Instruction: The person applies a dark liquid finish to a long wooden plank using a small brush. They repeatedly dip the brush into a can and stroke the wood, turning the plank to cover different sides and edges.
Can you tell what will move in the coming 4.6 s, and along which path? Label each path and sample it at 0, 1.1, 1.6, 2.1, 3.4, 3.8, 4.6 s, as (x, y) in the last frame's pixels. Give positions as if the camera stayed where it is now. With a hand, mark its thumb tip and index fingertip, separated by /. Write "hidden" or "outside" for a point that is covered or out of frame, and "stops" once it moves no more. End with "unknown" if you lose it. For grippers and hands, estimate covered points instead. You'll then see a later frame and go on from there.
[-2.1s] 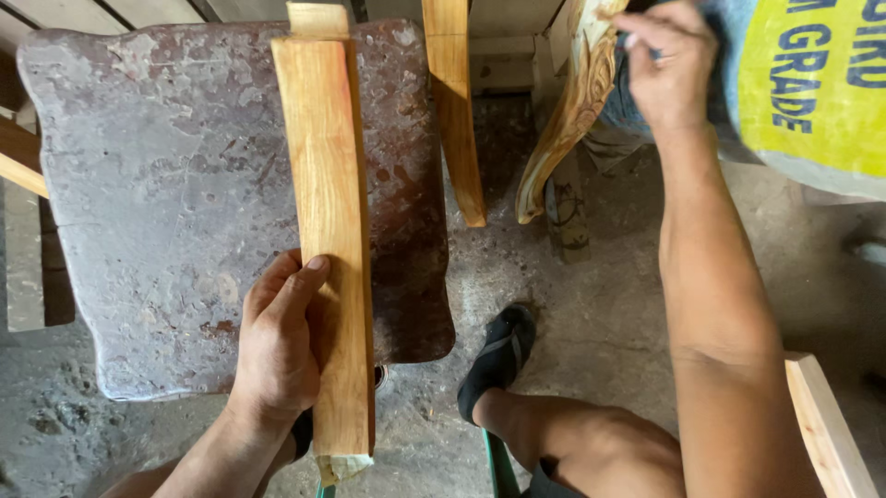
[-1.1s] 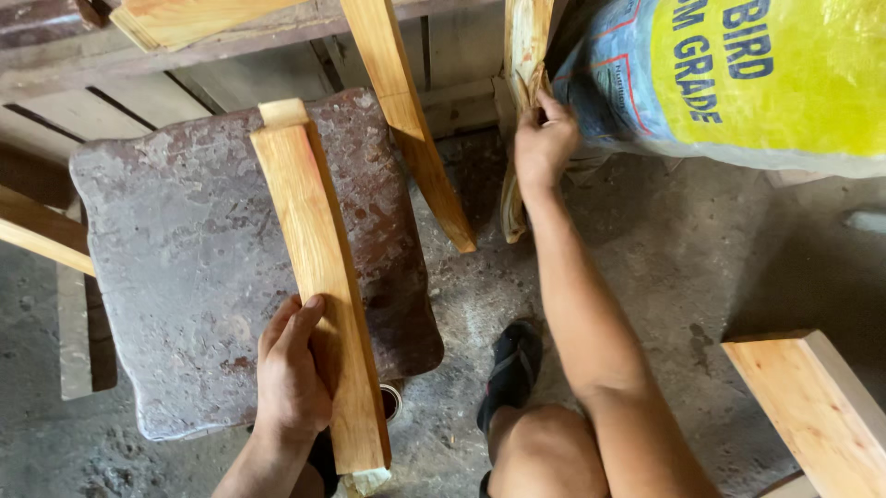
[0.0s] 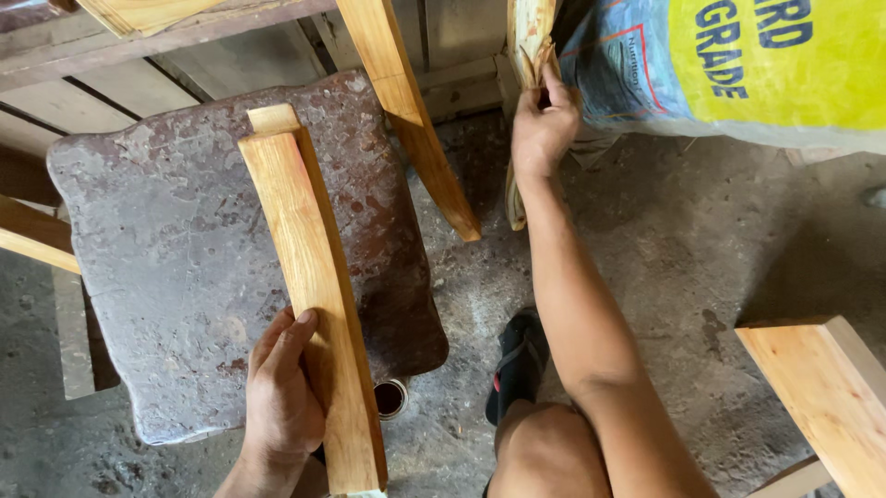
short curved wooden piece with tenons: (321, 297) (324, 297) (332, 292) (334, 290) (324, 284) (193, 342) outside
small brush: (543, 66) (565, 61) (566, 67) (558, 78) hidden (371, 400) hidden
left hand: (303, 315)/(324, 306) (306, 315)/(327, 306) (315, 313)/(333, 305) (318, 311)/(336, 307) (282, 295)/(314, 290) (119, 366)/(186, 336) outside
right hand: (533, 89)/(545, 65) (577, 91)/(572, 61) (576, 90)/(574, 66) (573, 93)/(567, 71) (553, 114)/(549, 106) (419, 399)/(387, 386) (427, 392)/(432, 383)

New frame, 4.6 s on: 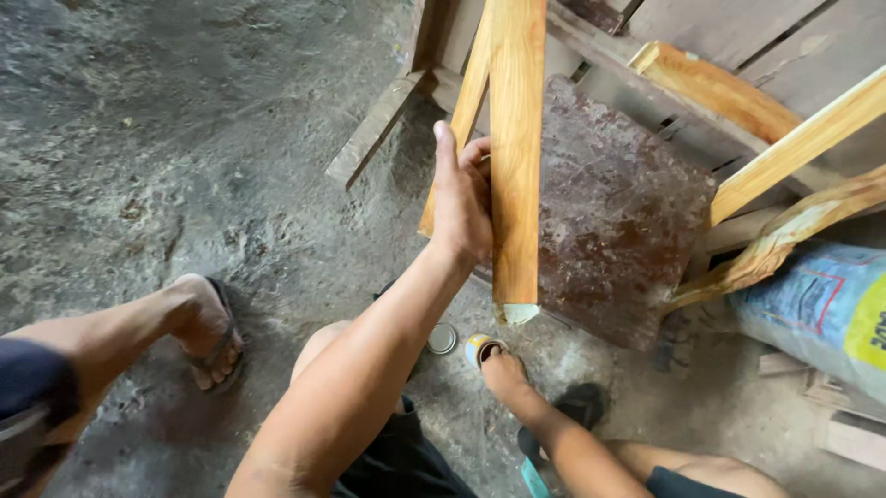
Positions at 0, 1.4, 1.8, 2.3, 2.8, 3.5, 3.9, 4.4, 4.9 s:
short curved wooden piece with tenons: (516, 131) (597, 186) (595, 184) (605, 195) (596, 185) (632, 197) (625, 197) (594, 201) (581, 225)
small brush: hidden (720, 211) (732, 221) (715, 202) (640, 293) (698, 235) (624, 269) (650, 273) (763, 276)
left hand: (441, 130)/(513, 143) (608, 215)/(602, 183) (586, 208)/(607, 185) (589, 201)/(622, 196) (555, 149)/(624, 178) (588, 163)/(646, 197) (582, 165)/(642, 200) (589, 199)/(596, 204) (579, 232)/(569, 219)
right hand: (493, 364)/(497, 362) (762, 264)/(762, 230) (769, 270)/(771, 240) (756, 249)/(748, 226) (676, 322)/(668, 297) (735, 280)/(717, 244) (681, 301)/(654, 275) (689, 308)/(674, 288) (767, 298)/(773, 287)

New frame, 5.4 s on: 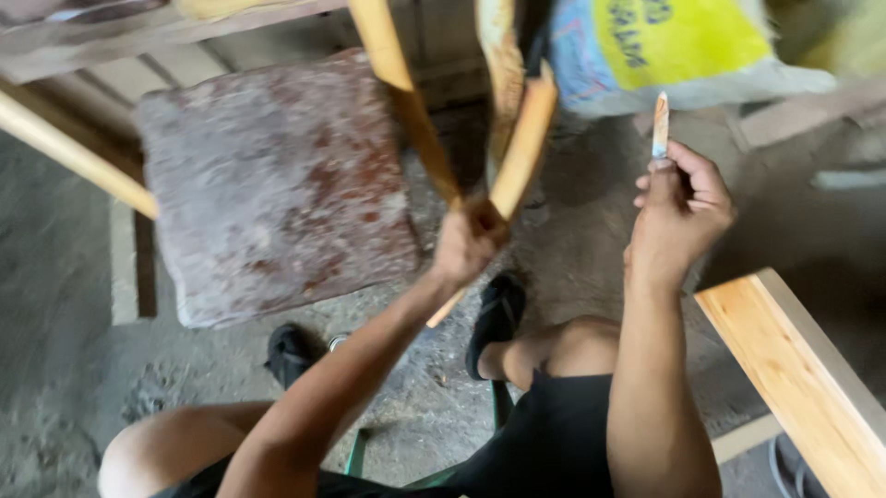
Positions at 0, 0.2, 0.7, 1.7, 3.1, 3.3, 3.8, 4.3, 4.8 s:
short curved wooden piece with tenons: (504, 196) (556, 255) (527, 248) (419, 331) stops
small brush: (660, 136) (637, 147) (605, 171) (371, 219) (352, 236) (400, 376) (381, 211) (366, 226) (354, 238)
long curved wooden plank: (55, 142) (55, 142) (55, 142) (55, 142) hidden outside outside outside outside
left hand: (501, 231)/(497, 227) (555, 265)/(561, 247) (536, 250)/(537, 238) (195, 285)/(158, 266) unknown
right hand: (660, 161)/(664, 142) (644, 168)/(646, 150) (625, 182)/(620, 168) (387, 221)/(378, 213) (388, 258)/(373, 245) (412, 368)/(397, 360) (378, 239)/(375, 220) (355, 262)/(347, 245) (331, 245)/(332, 234)

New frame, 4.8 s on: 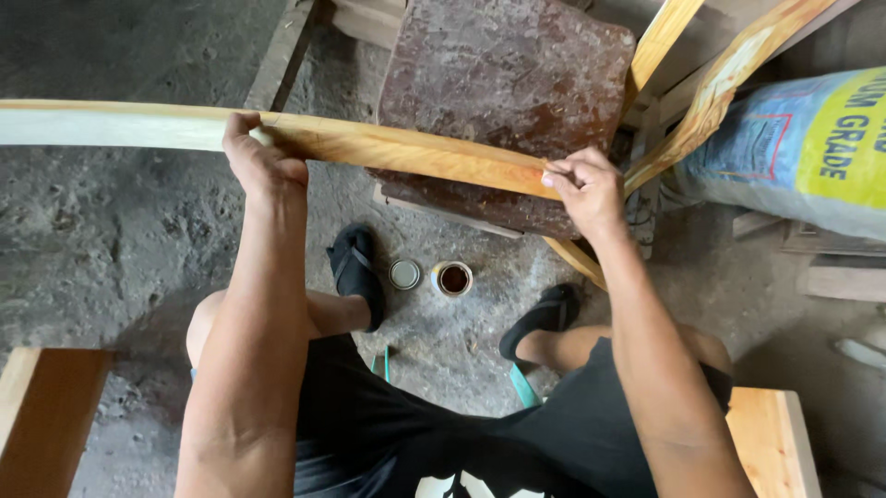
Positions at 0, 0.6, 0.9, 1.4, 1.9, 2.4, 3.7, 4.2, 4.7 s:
small brush: (570, 177) (581, 155) (556, 174) (536, 171) (539, 171) (550, 169) (503, 182) (473, 266) (468, 268)
long curved wooden plank: (256, 133) (263, 135) (275, 137) (279, 141) (282, 145) (278, 144) (280, 141) (232, 97) (209, 85)
left hand: (250, 110)/(254, 107) (257, 114)/(260, 125) (264, 112)/(268, 119) (269, 116)/(271, 124) (268, 121)/(272, 127) (267, 120)/(272, 128) (262, 128)/(285, 119) (213, 95)/(242, 77) (199, 90)/(243, 77)
right hand: (546, 173)/(553, 165) (585, 177)/(589, 165) (561, 205)/(562, 177) (537, 198)/(539, 169) (532, 197)/(532, 167) (538, 197)/(541, 170) (512, 208)/(503, 188) (482, 278)/(484, 280) (479, 267)/(480, 267)

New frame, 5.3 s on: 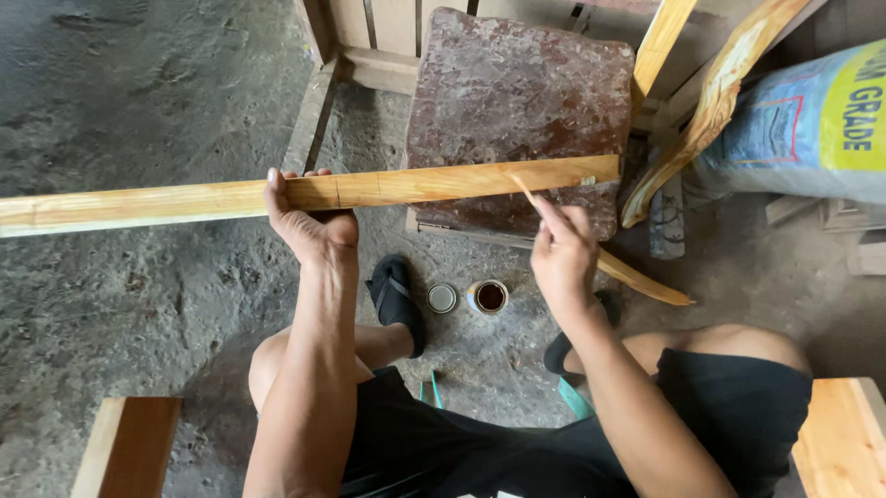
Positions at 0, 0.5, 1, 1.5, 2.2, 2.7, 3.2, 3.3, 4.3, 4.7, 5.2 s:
small brush: (529, 196) (497, 190) (527, 190) (507, 194) (563, 192) (728, 264) (650, 282) (634, 267) (624, 211) (629, 215) (654, 205)
long curved wooden plank: (284, 196) (295, 201) (298, 198) (309, 190) (176, 175) (468, 240) (543, 267) (535, 253) (515, 237) stops
left hand: (269, 175)/(285, 182) (279, 180)/(293, 187) (281, 178)/(294, 186) (289, 172)/(300, 179) (287, 112)/(306, 113) (513, 179)/(479, 133) (506, 253)/(501, 230) (500, 249)/(495, 227) (490, 247)/(489, 223) stops
right hand: (543, 222)/(538, 201) (516, 226)/(508, 199) (514, 218)/(502, 188) (529, 222)/(525, 198) (577, 216)/(571, 195) (736, 286)/(737, 264) (663, 305)/(665, 288) (649, 290)/(650, 274) (623, 241)/(622, 223) (626, 238)/(622, 222) (649, 238)/(647, 221)

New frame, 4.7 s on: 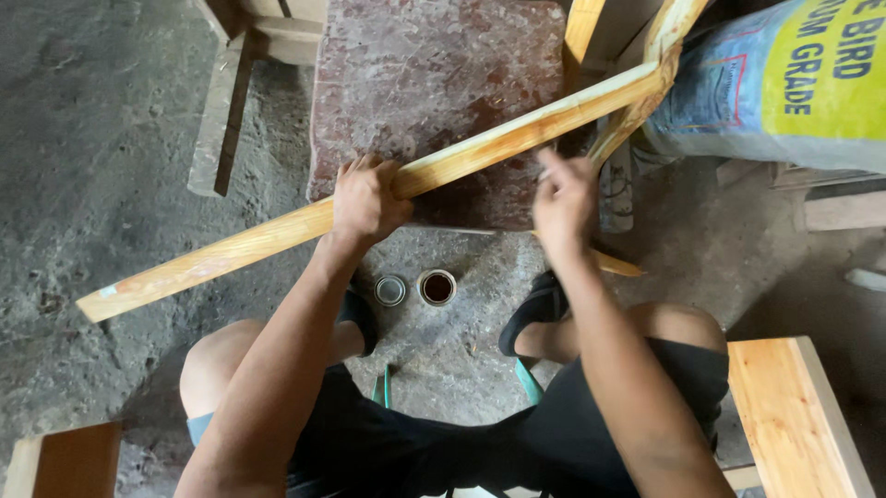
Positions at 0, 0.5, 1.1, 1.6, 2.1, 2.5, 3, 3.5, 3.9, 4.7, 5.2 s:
small brush: (545, 152) (571, 139) (580, 134) (571, 140) (575, 155) (546, 162) (518, 180) (498, 193) (494, 184) (434, 185) (409, 184)
long curved wooden plank: (401, 181) (403, 184) (406, 187) (397, 190) (395, 190) (399, 181) (340, 208) (304, 209) stops
left hand: (402, 203)/(399, 176) (400, 202)/(400, 175) (397, 206)/(399, 177) (397, 206)/(396, 185) (396, 206)/(395, 186) (407, 196)/(408, 162) (413, 212)/(418, 160) (450, 313)/(445, 302) (461, 293)/(459, 282) (474, 307)/(470, 295) (474, 305)/(475, 289)
right hand: (546, 179)/(539, 160) (570, 176)/(565, 157) (586, 157)/(585, 136) (583, 163)/(579, 146) (573, 181)/(569, 163) (561, 187)/(556, 169) (537, 201)/(527, 184) (515, 213)/(505, 200) (511, 202)/(499, 184) (461, 197)/(444, 180) (440, 197)/(424, 179)

